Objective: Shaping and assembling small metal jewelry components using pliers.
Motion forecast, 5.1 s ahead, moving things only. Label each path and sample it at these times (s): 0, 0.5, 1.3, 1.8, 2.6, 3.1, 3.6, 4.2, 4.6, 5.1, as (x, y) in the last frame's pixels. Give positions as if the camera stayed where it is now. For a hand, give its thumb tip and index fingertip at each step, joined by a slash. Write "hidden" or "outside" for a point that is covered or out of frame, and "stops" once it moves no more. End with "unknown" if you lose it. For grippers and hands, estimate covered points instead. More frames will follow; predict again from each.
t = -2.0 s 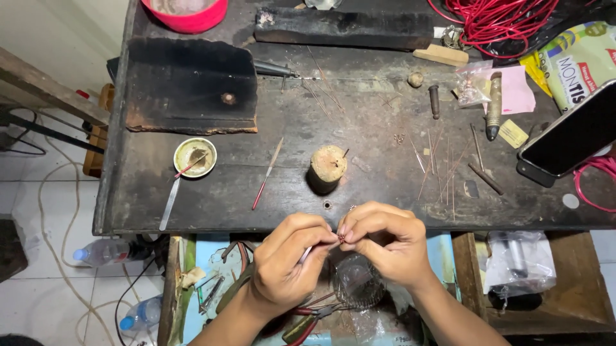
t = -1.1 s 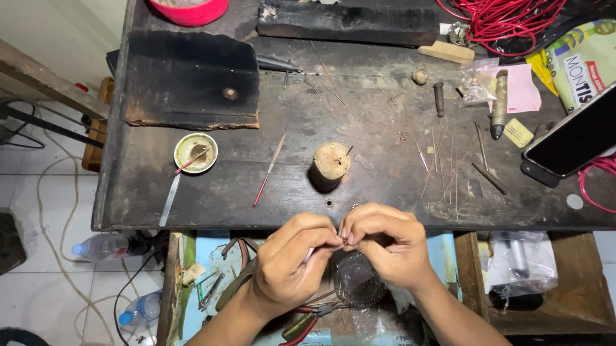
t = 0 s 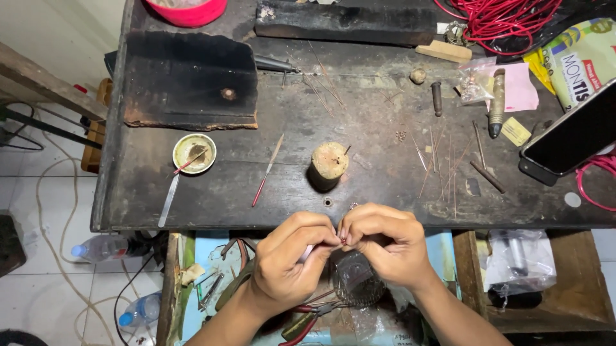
small beaded copper ring: (344, 241) (343, 237) (343, 240) (344, 244) (343, 243) (343, 244) (347, 251) (347, 254) stops
left hand: (331, 238)/(334, 238) (330, 236)/(331, 234) (328, 236)/(334, 238) (325, 237)/(333, 244) (336, 243)/(339, 241) (337, 243)/(341, 239) (341, 247)/(343, 246) (343, 249)/(343, 249) (345, 251)/(344, 250) (343, 258)/(344, 250)
right hand: (343, 235)/(351, 245) (340, 239)/(354, 237) (342, 236)/(350, 243) (351, 236)/(351, 246) (345, 245)/(352, 245) (349, 241)/(348, 241) (349, 247)/(352, 249) (351, 249)/(351, 251) stops

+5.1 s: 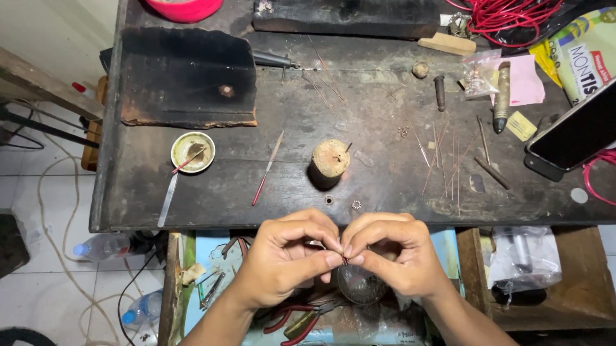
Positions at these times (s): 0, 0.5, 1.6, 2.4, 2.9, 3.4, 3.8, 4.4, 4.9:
small beaded copper ring: (345, 259) (345, 256) (345, 242) (343, 238) (342, 237) (341, 235) (341, 234) (340, 232) (342, 237)
left hand: (340, 260)/(342, 252) (341, 257)/(343, 249) (339, 244)/(341, 240) (338, 243)/(341, 237) (337, 243)/(340, 238) (335, 242)/(340, 235) (336, 241)/(339, 235) (334, 237)/(336, 231) (337, 242)/(339, 235)
right hand: (349, 256)/(348, 257) (349, 251)/(348, 253) (349, 242)/(348, 238) (350, 235)/(349, 237) (348, 236)/(349, 237) (348, 234)/(348, 236) (348, 233)/(348, 234) (348, 235)/(349, 231) (347, 239)/(349, 236)

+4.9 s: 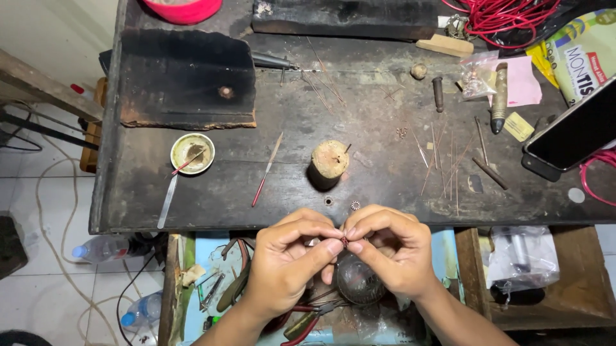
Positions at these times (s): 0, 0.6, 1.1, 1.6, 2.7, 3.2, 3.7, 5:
small beaded copper ring: (345, 241) (346, 243) (341, 233) (370, 178) (363, 197) (363, 209) (374, 195) (327, 234)
pliers with dark red handles: hidden hidden hidden (296, 323) hidden hidden (279, 308) (269, 202)
left hand: (339, 245)/(342, 239) (340, 248)/(341, 242) (338, 238)/(338, 234) (203, 195)/(200, 183) (283, 311)/(287, 313) (295, 324)/(282, 322) (305, 324)/(325, 301) (326, 250)/(325, 231)
right hand: (349, 242)/(352, 240) (350, 243)/(352, 243) (345, 234)/(343, 232) (379, 182)/(374, 173) (366, 202)/(364, 190) (367, 212)/(363, 204) (376, 203)/(375, 190) (357, 208)/(353, 206)

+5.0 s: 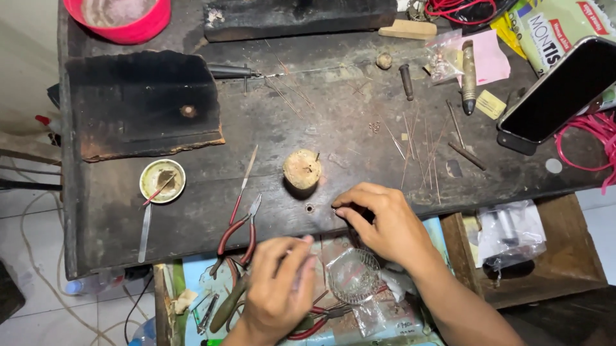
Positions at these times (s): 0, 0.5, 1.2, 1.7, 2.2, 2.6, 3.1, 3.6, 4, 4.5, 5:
small beaded copper ring: (310, 242) (324, 243) (315, 246) (314, 242) (309, 244) (309, 243) (305, 237) (306, 235) (307, 237) (312, 245) (316, 250)
small beaded copper ring: (336, 210) (331, 211) (317, 247) (315, 244) (308, 244) (309, 243) (305, 238) (305, 235) (306, 237) (313, 243) (319, 250)
left hand: (311, 257)/(307, 240) (327, 252)/(323, 228) (314, 253)/(314, 249) (314, 251)/(315, 247) (304, 250)/(305, 246) (303, 248)/(304, 244) (300, 243)/(298, 239) (302, 241)/(301, 233) (301, 244)/(302, 238) (307, 250)/(312, 246) (310, 257)/(318, 251)
right hand: (338, 209)/(335, 207) (337, 211)/(334, 211) (363, 183)/(374, 157) (486, 114)/(585, 98) (324, 245)/(317, 236) (327, 245)/(320, 236) (323, 242)/(317, 231) (324, 240)/(319, 231) (324, 242)/(319, 235) (321, 249)/(316, 239) (318, 258)/(314, 243)

